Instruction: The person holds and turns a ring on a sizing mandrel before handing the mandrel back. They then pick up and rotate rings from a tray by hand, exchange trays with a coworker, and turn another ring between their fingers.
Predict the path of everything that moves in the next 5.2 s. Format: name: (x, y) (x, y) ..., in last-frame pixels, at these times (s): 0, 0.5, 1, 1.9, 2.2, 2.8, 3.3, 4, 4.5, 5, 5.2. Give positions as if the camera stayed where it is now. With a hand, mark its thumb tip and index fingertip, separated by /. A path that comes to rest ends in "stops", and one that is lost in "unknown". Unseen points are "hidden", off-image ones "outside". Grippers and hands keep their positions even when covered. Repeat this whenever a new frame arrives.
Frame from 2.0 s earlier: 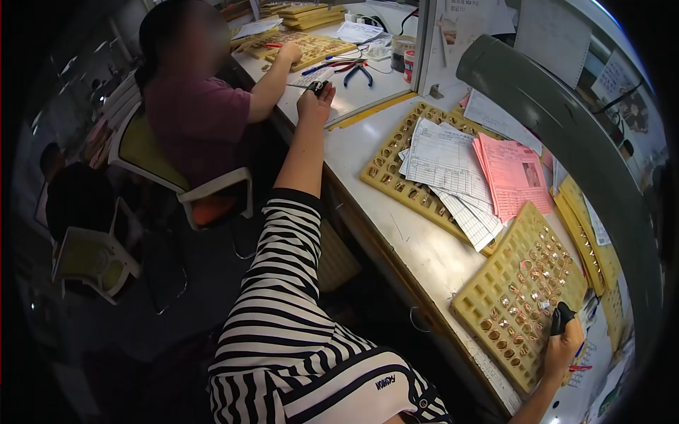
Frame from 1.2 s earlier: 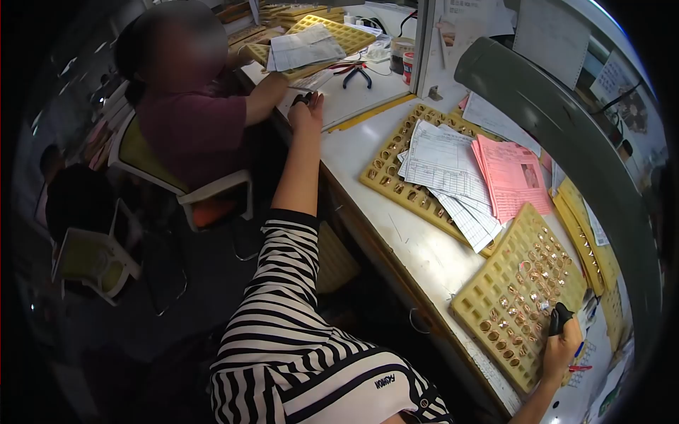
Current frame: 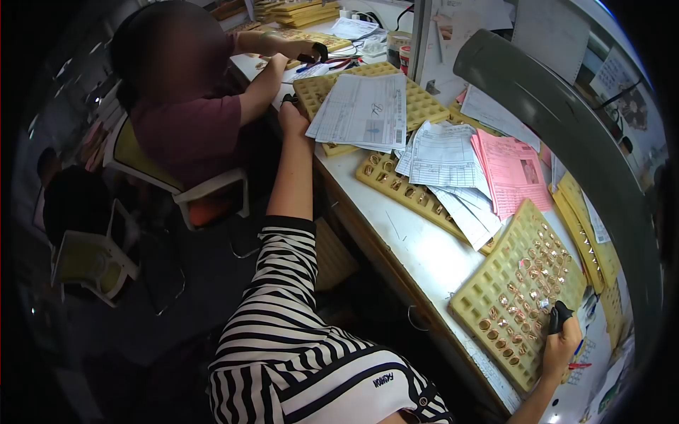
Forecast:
yellow slotted tray with a heap of rings: (366, 106) (367, 107) (367, 106) (364, 99) (359, 98) (392, 108) (425, 150) (427, 158) stops
bundle of white paper forms: (361, 110) (361, 110) (361, 110) (364, 97) (356, 93) (407, 105) (467, 159) (465, 163) (476, 134) (472, 101) (491, 128)
left hand: (290, 98)/(297, 94) (279, 99)/(280, 90) (297, 99)/(295, 102) (300, 92)/(313, 88) (291, 102)/(303, 93) (318, 103)/(331, 88) (381, 140)/(378, 124) (381, 167)/(382, 163) (410, 126)/(416, 123) (430, 106)/(437, 104) (438, 129)/(445, 131)

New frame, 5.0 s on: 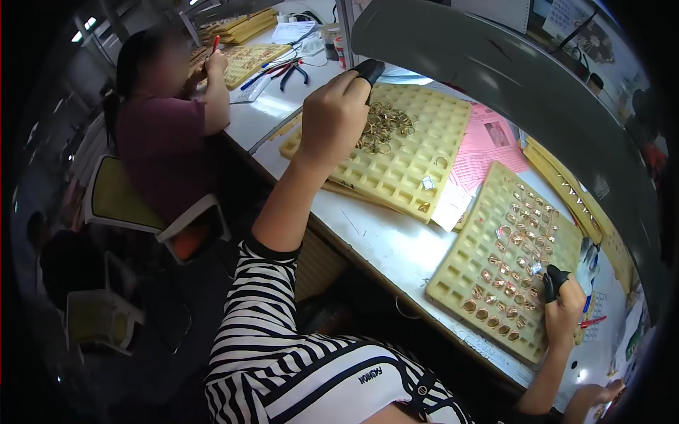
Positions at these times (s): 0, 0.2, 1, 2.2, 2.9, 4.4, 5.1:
bundle of white paper forms: (401, 75) (430, 98) (422, 124) (414, 123) stops
left hand: (356, 93)/(361, 89) (371, 114)/(377, 114) (382, 125)/(387, 124) unknown

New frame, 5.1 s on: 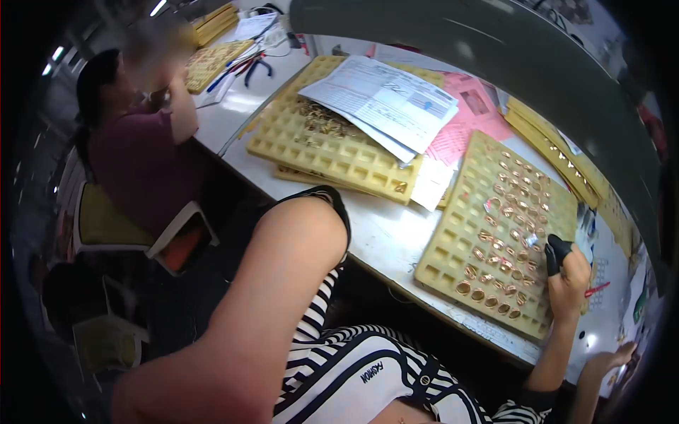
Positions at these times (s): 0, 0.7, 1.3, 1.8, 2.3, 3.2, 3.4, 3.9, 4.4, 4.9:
rose gold ring: hidden hidden (532, 223) (530, 252) stops
right hand: (550, 253)/(554, 242) (553, 254)/(559, 248) (545, 260)/(554, 248) (533, 267)/(541, 255) (533, 268)/(542, 256) (531, 270)/(539, 262) (531, 270)/(540, 263) (533, 269)/(543, 257) (529, 270)/(540, 253) (531, 269)/(540, 259)

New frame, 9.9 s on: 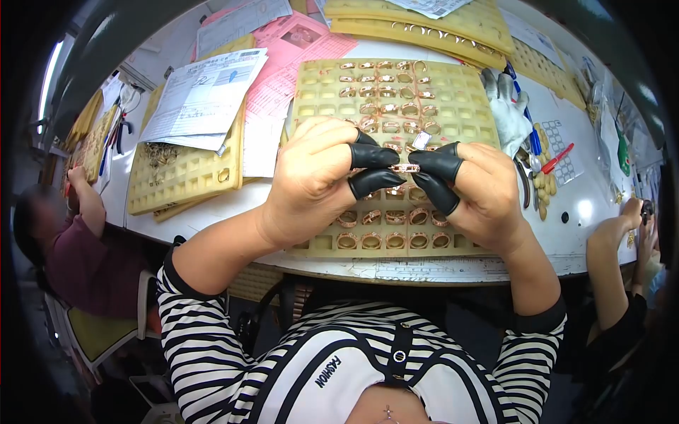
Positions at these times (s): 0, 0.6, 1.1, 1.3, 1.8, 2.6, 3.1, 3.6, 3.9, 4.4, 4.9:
rose gold ring: (405, 167) (405, 168) (404, 169) (404, 169) (380, 128) hidden hidden hidden hidden hidden hidden
left hand: (383, 188)/(384, 161) (383, 185)/(382, 161) (385, 186)/(383, 164) (385, 185)/(384, 163) (367, 140)/(369, 125) (345, 129)/(343, 122) (388, 184)/(391, 163) (388, 187)/(386, 168) (388, 183)/(391, 164) (388, 182)/(388, 163) (390, 186)/(393, 166)
right hand: (421, 182)/(423, 164) (423, 183)/(420, 161) (420, 184)/(421, 164) (420, 186)/(422, 165) (432, 172)/(433, 155) (455, 165)/(461, 164) (423, 184)/(425, 163) (423, 185)/(423, 166) (424, 185)/(425, 167) (425, 181)/(424, 159) (423, 186)/(421, 164)

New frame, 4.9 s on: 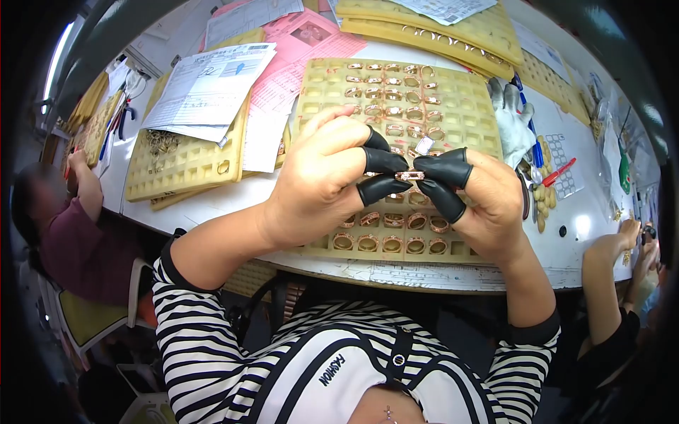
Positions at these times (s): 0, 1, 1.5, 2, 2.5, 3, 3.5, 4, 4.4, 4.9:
rose gold ring: (410, 176) (415, 173) (412, 174) (410, 175) (416, 172) (413, 170) (411, 173) (415, 173) (415, 173) (373, 144)
left hand: (391, 188)/(395, 169) (388, 188)/(393, 167) (391, 189)/(394, 165) (392, 187)/(396, 167) (387, 187)/(394, 164) (389, 183)/(390, 163) (393, 186)/(394, 167) (390, 186)/(393, 164) (389, 187)/(391, 164) (355, 149)/(347, 143)
right hand: (424, 190)/(423, 168) (423, 187)/(422, 167) (426, 188)/(427, 170) (427, 189)/(428, 170) (425, 188)/(427, 168) (425, 185)/(427, 160) (425, 190)/(426, 168) (425, 187)/(426, 169) (423, 187)/(425, 167) (430, 179)/(429, 153)

